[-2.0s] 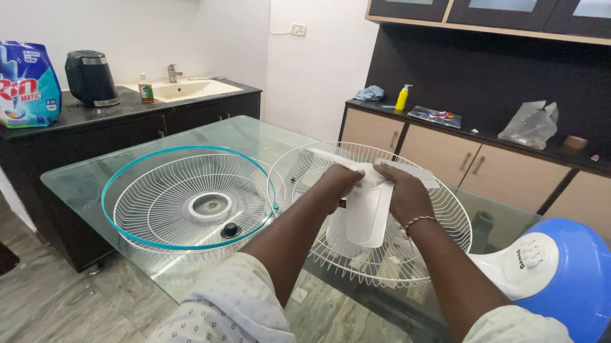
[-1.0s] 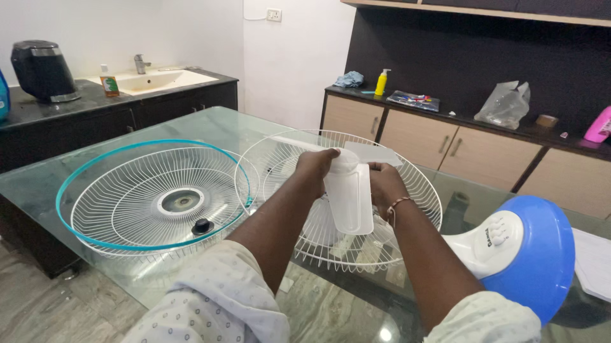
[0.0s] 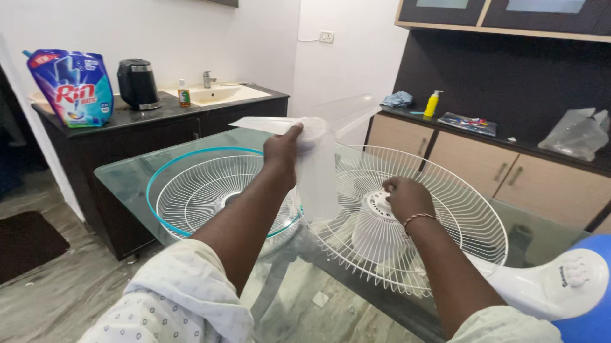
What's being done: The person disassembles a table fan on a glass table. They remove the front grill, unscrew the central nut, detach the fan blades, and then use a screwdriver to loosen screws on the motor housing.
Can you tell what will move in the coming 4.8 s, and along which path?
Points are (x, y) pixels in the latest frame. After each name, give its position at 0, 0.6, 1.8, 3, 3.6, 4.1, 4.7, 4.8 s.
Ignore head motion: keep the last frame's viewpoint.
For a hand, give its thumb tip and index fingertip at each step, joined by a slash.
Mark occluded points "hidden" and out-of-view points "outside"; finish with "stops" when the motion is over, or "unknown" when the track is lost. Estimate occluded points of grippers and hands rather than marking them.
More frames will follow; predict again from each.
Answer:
translucent white three-blade fan propeller: (312, 135) (223, 174) (246, 210) stops
left hand: (299, 125)/(301, 133) (208, 172)/(209, 181) (242, 210)/(240, 216) (390, 184)/(388, 170) (386, 221)/(378, 196) (383, 218)/(376, 196) (384, 219)/(386, 185) (384, 220)/(387, 193)
right hand: (389, 187)/(384, 187) (398, 188)/(388, 189) (401, 188)/(388, 188) (397, 190)/(391, 183) (392, 213)/(395, 200) (393, 213)/(398, 203) (396, 205)/(397, 200) (398, 207)/(398, 203)

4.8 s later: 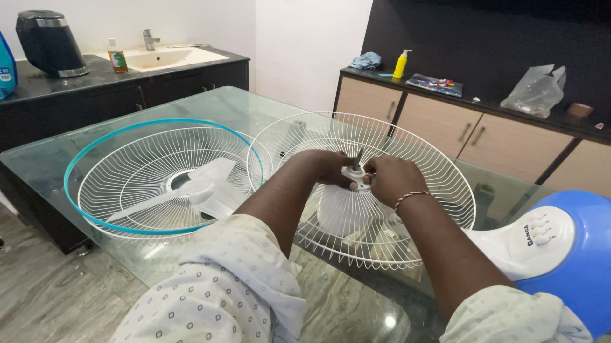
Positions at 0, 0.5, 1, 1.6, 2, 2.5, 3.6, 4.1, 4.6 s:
left hand: (354, 192)/(357, 162) (356, 194)/(356, 162) (354, 197)/(351, 163) (352, 197)/(345, 166) (352, 195)/(337, 167) (352, 192)/(339, 168) (351, 192)/(337, 173) (353, 195)/(345, 164) (352, 192)/(335, 170)
right hand: (368, 177)/(368, 173) (368, 175)/(368, 174) (370, 182)/(369, 174) (370, 177)/(370, 174) (351, 189)/(370, 171) (369, 180)/(363, 171) (364, 182)/(365, 170) (371, 171)/(372, 170) (359, 180)/(368, 170)

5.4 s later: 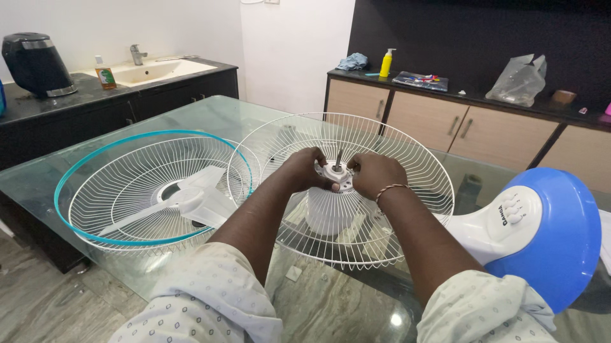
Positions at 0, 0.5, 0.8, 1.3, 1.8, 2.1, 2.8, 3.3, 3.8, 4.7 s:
right hand: (355, 175)/(349, 168) (350, 174)/(352, 173) (339, 182)/(354, 172) (349, 173)/(348, 170) (348, 176)/(349, 170) (341, 181)/(352, 170) (344, 178)/(353, 170) (334, 179)/(351, 173) (350, 182)/(351, 160) (357, 183)/(353, 154)

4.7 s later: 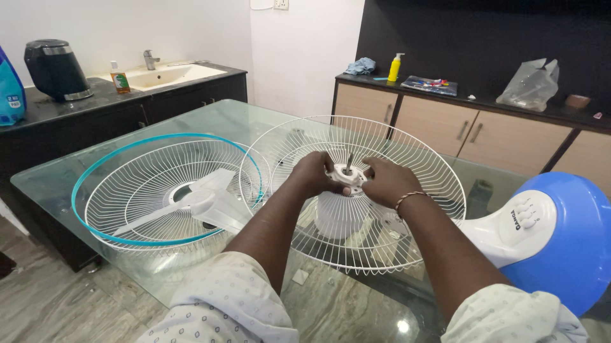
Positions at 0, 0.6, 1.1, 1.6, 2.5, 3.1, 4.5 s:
white plastic lock nut: (347, 174) (347, 174) (349, 172) (347, 171) (342, 159) (338, 149) (222, 214)
left hand: (347, 195)/(329, 172) (347, 198)/(329, 177) (352, 194)/(338, 153) (349, 195)/(339, 163) (344, 176)/(337, 153) (344, 146)/(339, 138) (220, 207)/(220, 210)
right hand: (367, 187)/(363, 158) (364, 186)/(364, 161) (357, 190)/(367, 167) (355, 185)/(359, 166) (352, 171)/(356, 155) (357, 165)/(360, 148) (364, 169)/(357, 148)

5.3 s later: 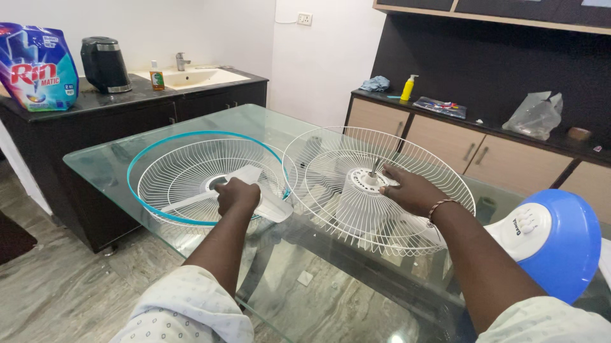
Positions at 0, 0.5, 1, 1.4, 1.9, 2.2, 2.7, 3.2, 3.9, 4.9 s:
white wire rear fan grill: (370, 182) (370, 181) (367, 179) (370, 172) (361, 138) (328, 131) (272, 151) (248, 183) (235, 188) (240, 182)
left hand: (253, 188)/(240, 189) (300, 162)/(300, 173) (292, 176)/(300, 179) (295, 169)/(305, 174) (277, 134)/(281, 141) (244, 130)/(248, 137) (187, 168)/(198, 173) (168, 195)/(176, 200) (153, 194)/(148, 212) (295, 168)/(294, 154)
right hand: (381, 190)/(385, 166) (393, 200)/(398, 175) (444, 206)/(468, 192) (469, 196)/(472, 185) (463, 165)/(463, 155) (427, 152)/(430, 142) (361, 153)/(366, 138) (323, 185)/(330, 174) (307, 197)/(313, 187) (358, 215)/(351, 210)

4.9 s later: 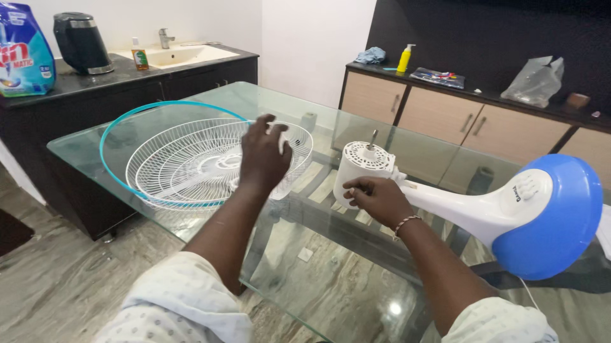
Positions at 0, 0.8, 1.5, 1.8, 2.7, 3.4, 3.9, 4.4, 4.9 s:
white table fan body with blue base: (468, 211) (484, 209) (481, 204) (482, 207) (481, 207) (489, 209) (516, 217) (552, 241) (572, 250)
left hand: (287, 144)/(284, 130) (375, 160)/(375, 153) (388, 209)/(372, 144) (382, 207)/(363, 145) (380, 211)/(362, 146) (394, 206)/(364, 149) (420, 214)/(382, 154) (453, 230)/(411, 165) (470, 242)/(439, 173)
right hand: (354, 191)/(346, 186) (404, 197)/(409, 180) (407, 200)/(406, 189) (406, 202)/(406, 189) (404, 202)/(406, 187) (413, 203)/(413, 190) (458, 225)/(461, 206) (533, 271)/(532, 248) outside

